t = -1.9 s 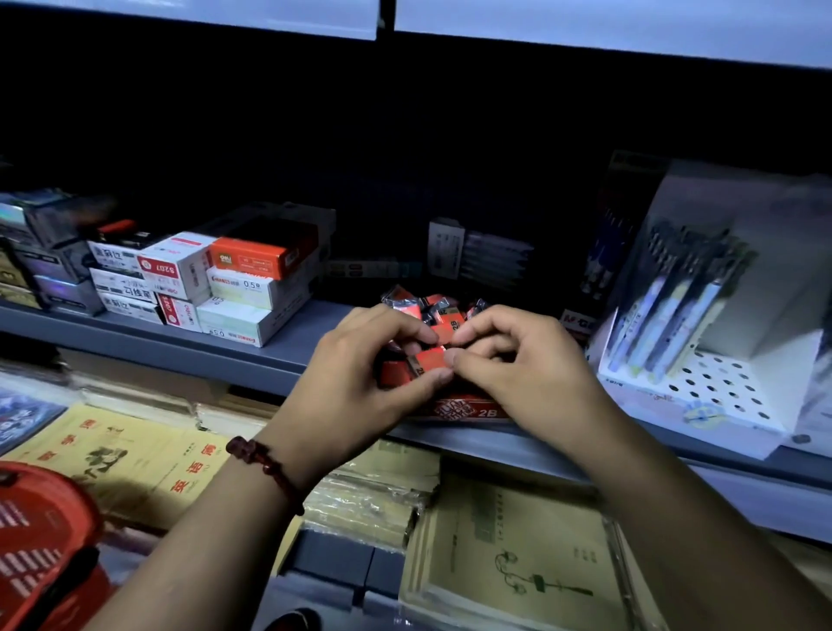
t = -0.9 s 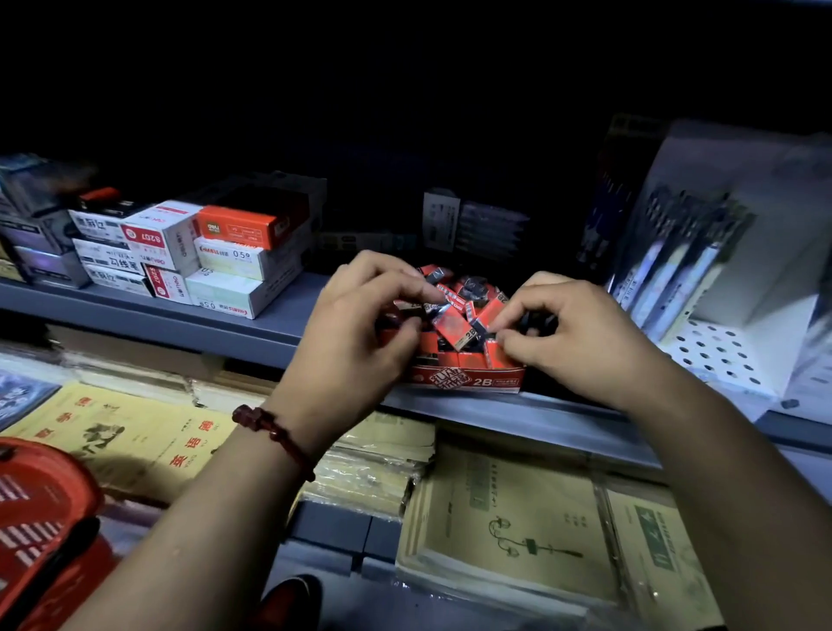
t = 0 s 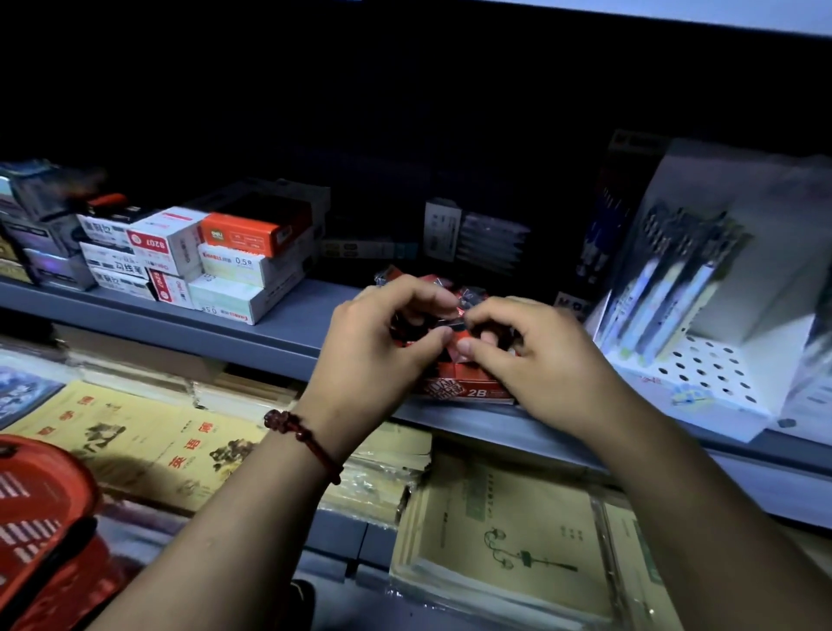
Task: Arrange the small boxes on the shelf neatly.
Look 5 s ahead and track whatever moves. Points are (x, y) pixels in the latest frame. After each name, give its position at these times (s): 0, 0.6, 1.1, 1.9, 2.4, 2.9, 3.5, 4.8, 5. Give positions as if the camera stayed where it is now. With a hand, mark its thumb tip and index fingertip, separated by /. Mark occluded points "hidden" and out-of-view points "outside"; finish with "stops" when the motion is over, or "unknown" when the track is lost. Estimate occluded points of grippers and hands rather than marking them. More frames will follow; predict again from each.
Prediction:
small red and black eraser box: (456, 338) (467, 363) (459, 361) (449, 364) stops
small red and black eraser box: hidden hidden hidden (486, 324) (471, 319) (454, 332) (447, 339) (443, 332) (443, 329)
small red and black eraser box: hidden hidden hidden hidden hidden hidden hidden (388, 310) (408, 311)
left hand: (446, 334)/(450, 306) (467, 343)/(461, 335) (472, 346)/(464, 353) (458, 338)/(465, 331) (399, 334)/(434, 299) (406, 337)/(442, 307) (388, 343)/(431, 305) (369, 300)/(369, 280) (390, 302)/(393, 288)
right hand: (461, 341)/(459, 333) (465, 343)/(463, 335) (469, 355)/(469, 350) (497, 313)/(507, 308) (474, 315)/(488, 309) (457, 333)/(481, 334) (451, 328)/(471, 319) (448, 345)/(443, 346) (447, 319)/(441, 297)

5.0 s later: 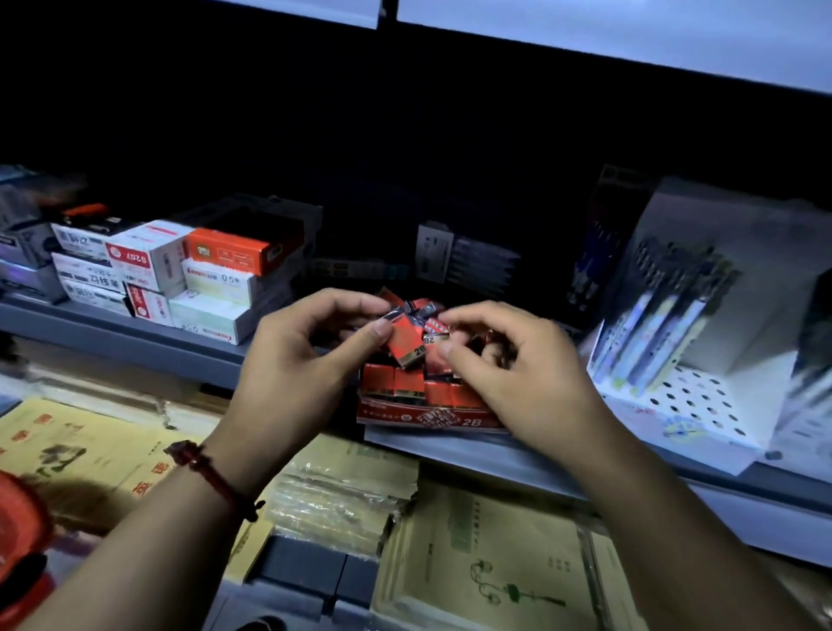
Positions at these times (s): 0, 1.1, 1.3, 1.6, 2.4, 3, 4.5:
small red and black eraser box: (438, 356) (431, 346) (429, 346) (430, 348) (430, 335) (454, 346) (496, 361)
red 2B cardboard display tray: (435, 416) (422, 405) (422, 406) (420, 406) (422, 407) (422, 407) (435, 408)
left hand: (385, 328)/(390, 314) (418, 416)/(404, 302) (422, 412)/(411, 302) (421, 381)/(415, 304) (411, 343)/(406, 312) (409, 334)/(406, 296) (444, 381)/(437, 343)
right hand: (443, 346)/(438, 323) (434, 347)/(428, 329) (428, 349)/(422, 344) (424, 356)/(415, 340) (429, 342)/(449, 345) (462, 332)/(457, 318) (494, 347)/(490, 336)

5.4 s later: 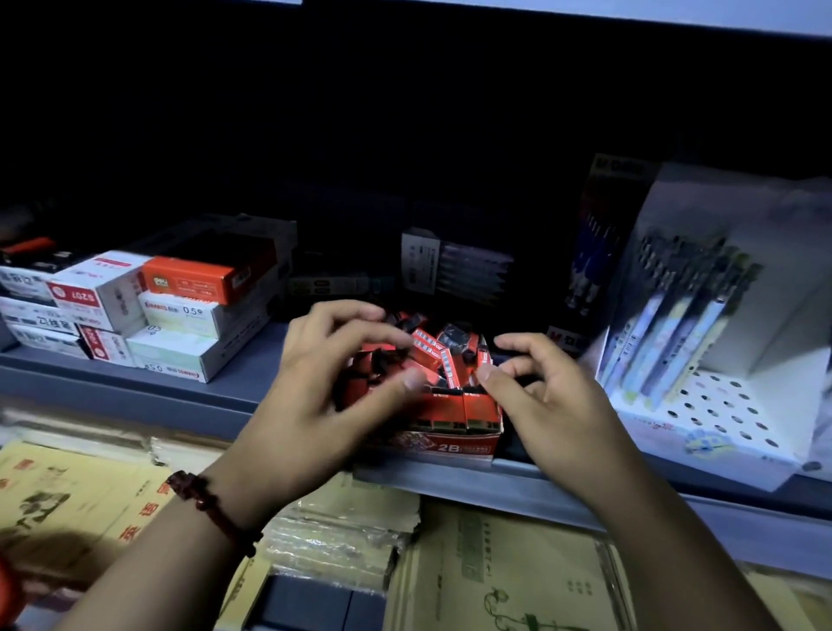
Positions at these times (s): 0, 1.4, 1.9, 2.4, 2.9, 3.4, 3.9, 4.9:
small red and black eraser box: (482, 364) (424, 357) hidden hidden hidden hidden hidden hidden
small red and black eraser box: hidden (460, 334) (481, 353) (482, 365) (486, 366) (475, 358) (468, 343) (485, 325)
small red and black eraser box: hidden (323, 328) (409, 339) (414, 338) (407, 345) (408, 350) (400, 344) (403, 333)
red 2B cardboard display tray: (419, 441) (349, 428) (443, 442) stops
left hand: (418, 384)/(412, 349) (321, 335)/(323, 334) (384, 358)/(394, 345) (419, 361)/(424, 318) (420, 364)/(418, 338) (415, 367)/(412, 345) (424, 370)/(418, 341) (420, 350)/(428, 337)
right hand: (481, 362)/(485, 342) (467, 326)/(464, 340) (483, 342)/(489, 326) (488, 364)/(475, 334) (478, 365)/(482, 361) (468, 352)/(480, 342) (466, 340)/(474, 332) (488, 324)/(498, 320)

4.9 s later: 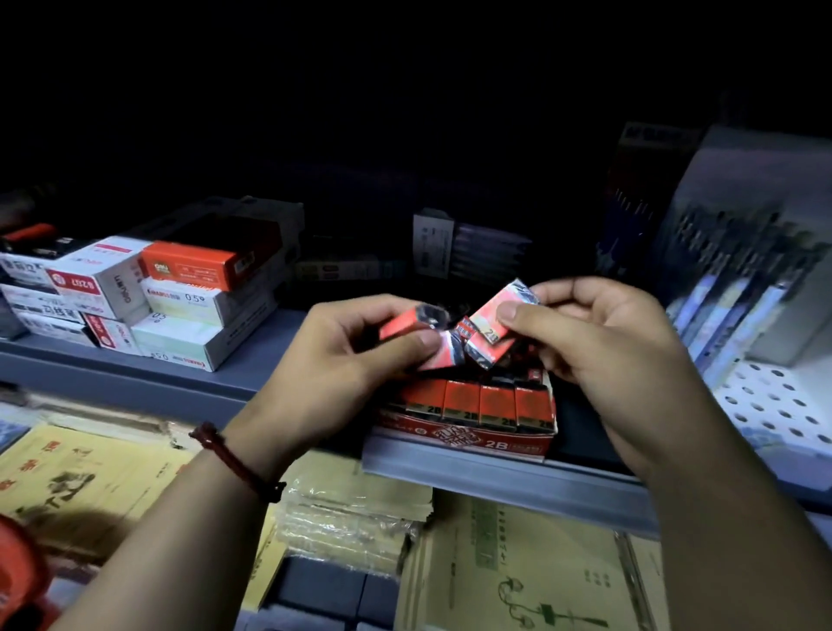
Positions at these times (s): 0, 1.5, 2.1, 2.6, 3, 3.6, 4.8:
small red and black eraser box: (439, 350) (429, 406) stops
small red and black eraser box: (502, 314) (536, 399) hidden hidden hidden hidden hidden
small red and black eraser box: (413, 321) (392, 369) stops
small red and black eraser box: hidden hidden (434, 356) (438, 355) (437, 353) (430, 344) (412, 351)
left hand: (431, 340)/(440, 325) (394, 338)/(419, 338) (384, 323)/(424, 356) (379, 329)/(378, 368) (385, 324)/(411, 359) (375, 336)/(419, 337) (369, 333)/(410, 298)
right hand: (505, 312)/(516, 307) (528, 315)/(521, 336) (437, 335)/(418, 326) (434, 334)/(428, 331) (443, 332)/(438, 324) (440, 320)/(440, 320) (427, 346)/(418, 333)

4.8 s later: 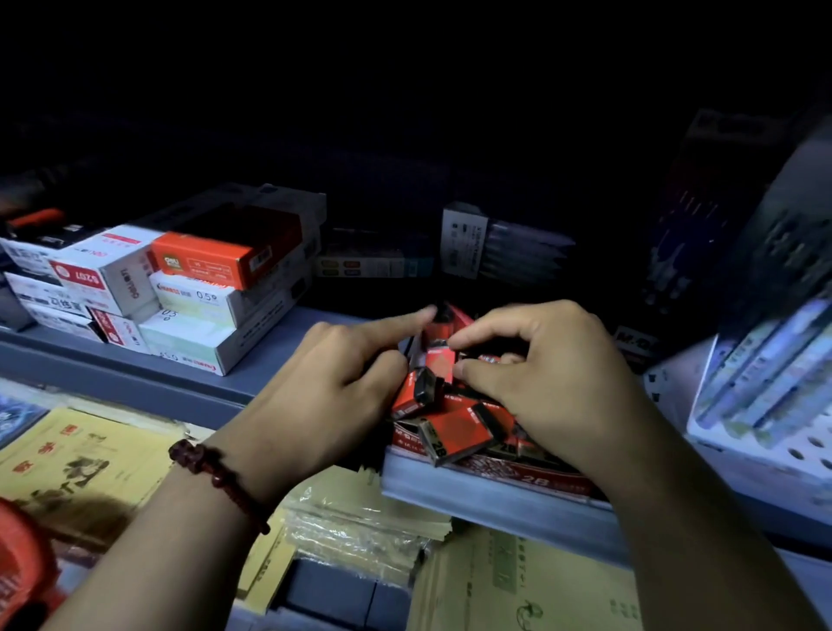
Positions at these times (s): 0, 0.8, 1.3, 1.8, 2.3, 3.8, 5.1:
small red and black eraser box: hidden hidden (472, 375) (467, 374) (469, 373) (473, 361) (477, 349)
left hand: (393, 341)/(440, 304) (391, 350)/(441, 360) (432, 344)/(450, 334) (414, 347)/(449, 372) (416, 346)/(455, 373) (461, 351)/(471, 371) (442, 320)/(450, 362)
right hand: (458, 359)/(448, 344) (491, 364)/(438, 383) (501, 345)/(466, 342) (484, 352)/(448, 338) (490, 350)/(461, 339) (475, 347)/(479, 350) (491, 321)/(516, 360)

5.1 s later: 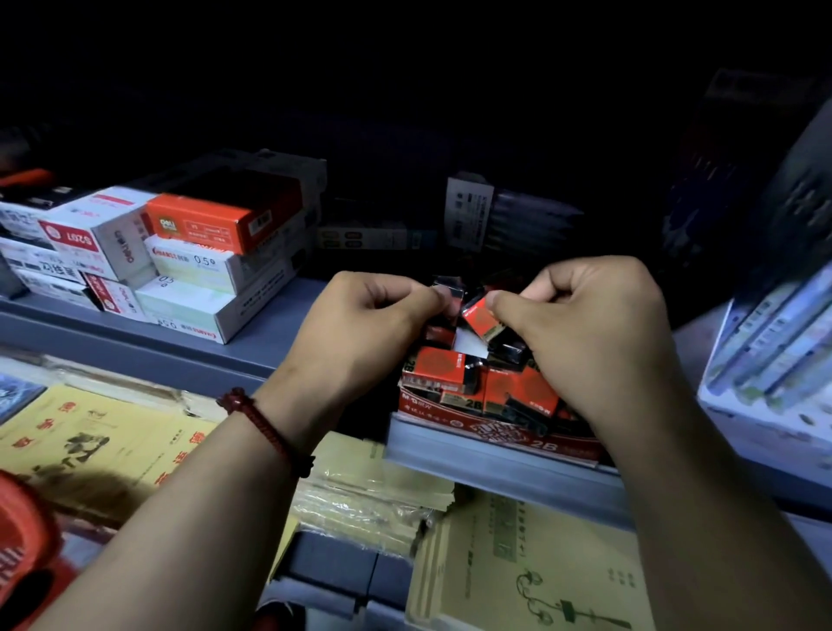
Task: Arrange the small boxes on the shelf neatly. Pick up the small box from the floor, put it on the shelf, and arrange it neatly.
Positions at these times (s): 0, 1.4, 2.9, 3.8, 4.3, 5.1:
small red and black eraser box: (466, 397) (466, 397) (466, 397) outside hidden hidden
left hand: (448, 287)/(457, 329) (281, 425)/(280, 348) unknown
right hand: (498, 289)/(524, 327) (376, 355)/(378, 292) unknown

